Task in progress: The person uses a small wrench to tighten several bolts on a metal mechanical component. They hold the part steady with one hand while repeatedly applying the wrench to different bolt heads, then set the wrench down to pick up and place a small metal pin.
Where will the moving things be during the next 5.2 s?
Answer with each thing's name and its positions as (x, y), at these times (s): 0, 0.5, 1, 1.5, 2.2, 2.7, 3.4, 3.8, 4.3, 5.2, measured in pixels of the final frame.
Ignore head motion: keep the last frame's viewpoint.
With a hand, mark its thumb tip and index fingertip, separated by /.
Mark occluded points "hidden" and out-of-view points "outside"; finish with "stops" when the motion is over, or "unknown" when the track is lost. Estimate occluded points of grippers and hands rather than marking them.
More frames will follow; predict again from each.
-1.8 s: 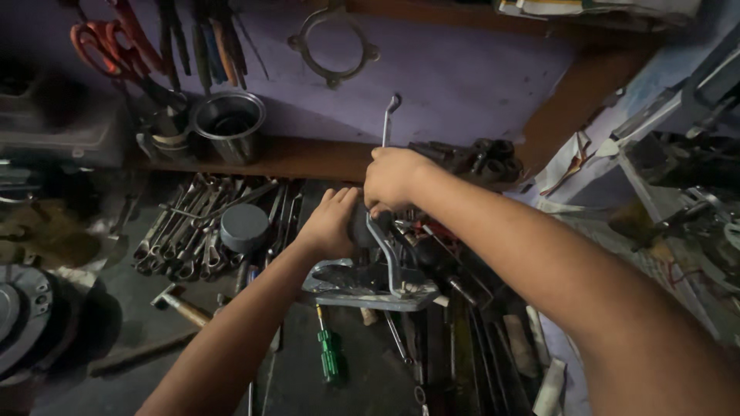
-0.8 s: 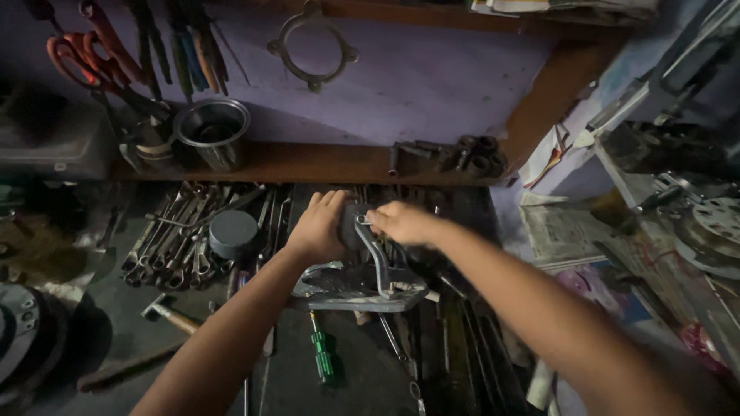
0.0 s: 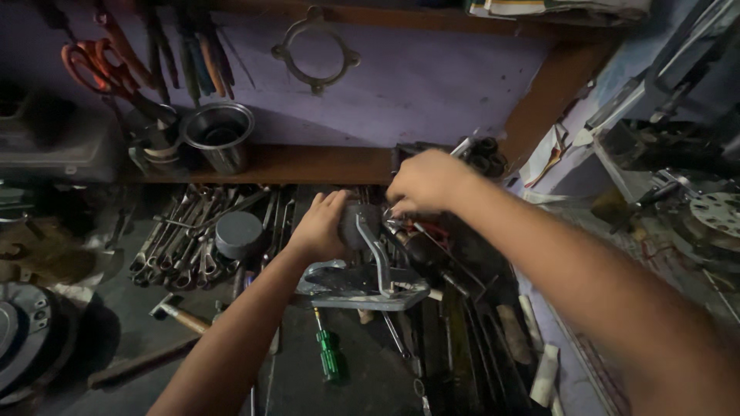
silver ring wrench: (432, 173) (424, 163) (392, 164) (381, 160) (412, 238) (421, 184) (366, 156) (415, 212) (411, 239) (378, 162)
right hand: (398, 215)/(400, 204) (401, 202)/(395, 200) (374, 207)/(374, 201) (373, 201)/(370, 199) (385, 233)/(381, 241) (385, 212)/(387, 206) (370, 209)/(368, 202) (384, 214)/(391, 222) (385, 226)/(386, 242) (373, 213)/(373, 205)

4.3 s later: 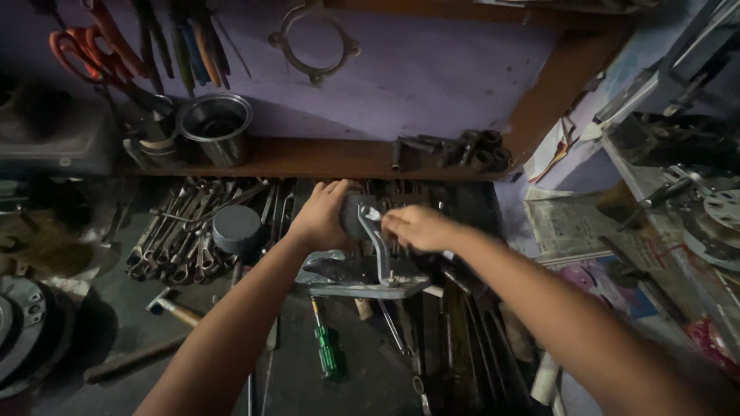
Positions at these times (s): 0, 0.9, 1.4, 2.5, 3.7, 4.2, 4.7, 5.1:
silver ring wrench: (412, 232) (378, 154) (360, 149) (425, 214) (381, 157) (416, 187) (415, 233) (408, 242)
right hand: (385, 219)/(387, 236) (373, 206)/(373, 198) (368, 198)/(366, 195) (401, 212)/(400, 210) (376, 204)/(374, 202) (384, 205)/(389, 205) (390, 221)/(391, 241) (389, 230)/(385, 244)

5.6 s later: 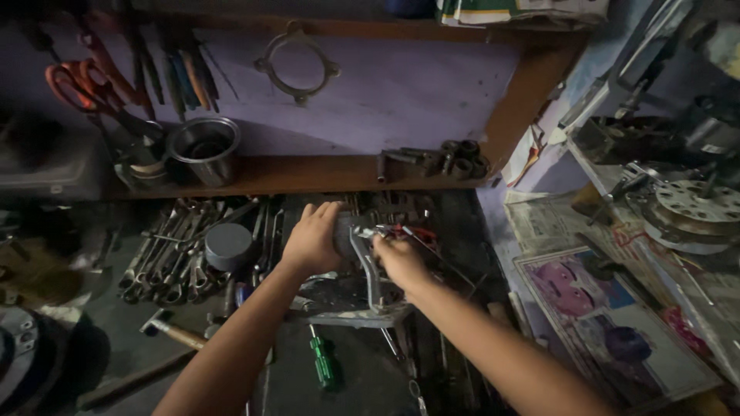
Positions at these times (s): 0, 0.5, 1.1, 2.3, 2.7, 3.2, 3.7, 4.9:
silver ring wrench: (397, 250) (398, 245) (407, 251) (350, 306) (378, 276) (402, 247) (416, 188) (386, 194)
gray metal motor with mounting frame: (348, 275) (349, 268) (347, 287) (328, 267) (345, 270) (357, 257) (357, 256) (359, 246)
left hand: (342, 252)/(345, 206) (343, 262)/(342, 200) (343, 276)/(313, 217) (312, 311)/(318, 295) (329, 289)/(323, 260) (353, 248)/(365, 202) (350, 254)/(357, 201) (344, 235)/(349, 199)
right hand: (377, 239)/(376, 258) (358, 272)/(376, 250) (387, 269)/(386, 246) (321, 298)/(328, 300) (353, 269)/(352, 279) (378, 229)/(371, 253) (371, 203)/(379, 203) (354, 205)/(359, 198)

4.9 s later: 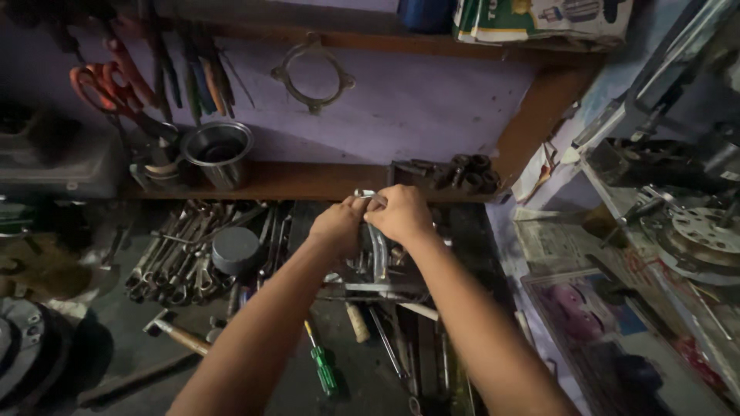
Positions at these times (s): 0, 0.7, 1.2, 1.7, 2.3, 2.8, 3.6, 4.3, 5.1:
silver ring wrench: (399, 206) (386, 211) (386, 211) (387, 213) (386, 215) (388, 214) (386, 213) (415, 210) (412, 196)
left hand: (355, 244)/(362, 209) (345, 242)/(342, 196) (348, 249)/(344, 200) (350, 244)/(348, 199) (347, 254)/(348, 199) (355, 251)/(350, 199) (355, 254)/(350, 202) (338, 245)/(337, 202) (343, 253)/(344, 212)

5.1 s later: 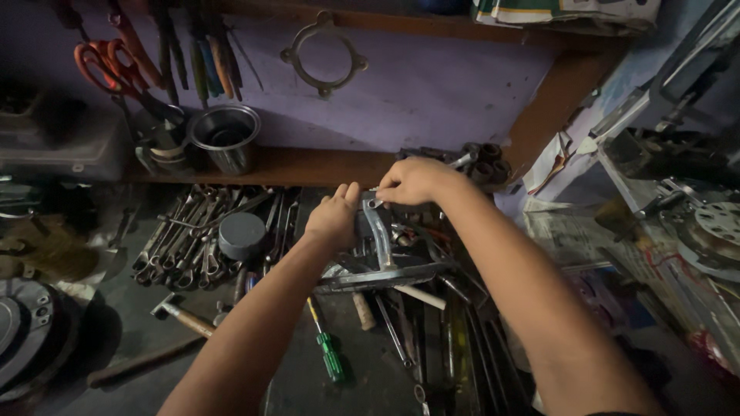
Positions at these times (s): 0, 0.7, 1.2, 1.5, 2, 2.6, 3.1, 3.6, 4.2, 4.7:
silver ring wrench: (425, 179) (419, 205) (427, 171) (406, 157) (395, 156) (417, 179) (405, 158) (370, 150) (409, 171) (418, 215)
right hand: (379, 197)/(384, 201) (379, 199)/(387, 218) (389, 199)/(391, 197) (379, 199)/(378, 192) (370, 197)/(378, 192) (382, 177)/(384, 184) (378, 204)/(379, 199) (364, 202)/(364, 198) (375, 207)/(379, 207) (378, 199)/(387, 212)

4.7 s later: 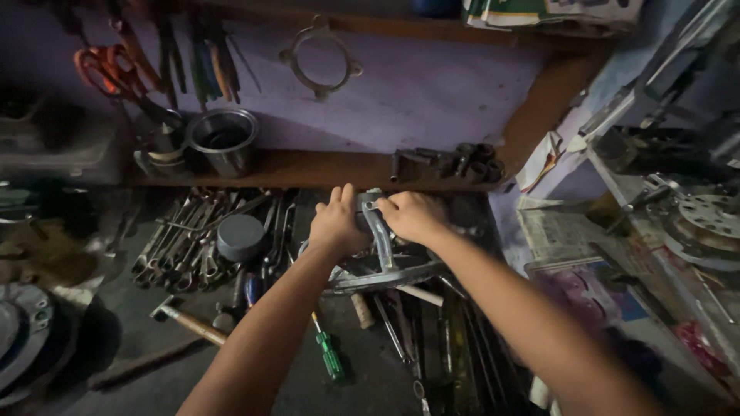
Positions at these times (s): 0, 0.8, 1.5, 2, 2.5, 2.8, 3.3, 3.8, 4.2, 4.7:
silver ring wrench: (419, 216) (424, 172) (382, 153) (388, 153) (382, 154) (386, 152) (407, 162) (430, 190) (430, 193) (417, 200)
right hand: (378, 201)/(387, 213) (382, 202)/(385, 195) (374, 212)/(378, 200) (376, 211)/(384, 203) (375, 208)/(378, 202) (373, 207)/(376, 198) (373, 202)/(380, 199) (379, 195)/(384, 191) (380, 198)/(387, 195) (372, 212)/(403, 205)

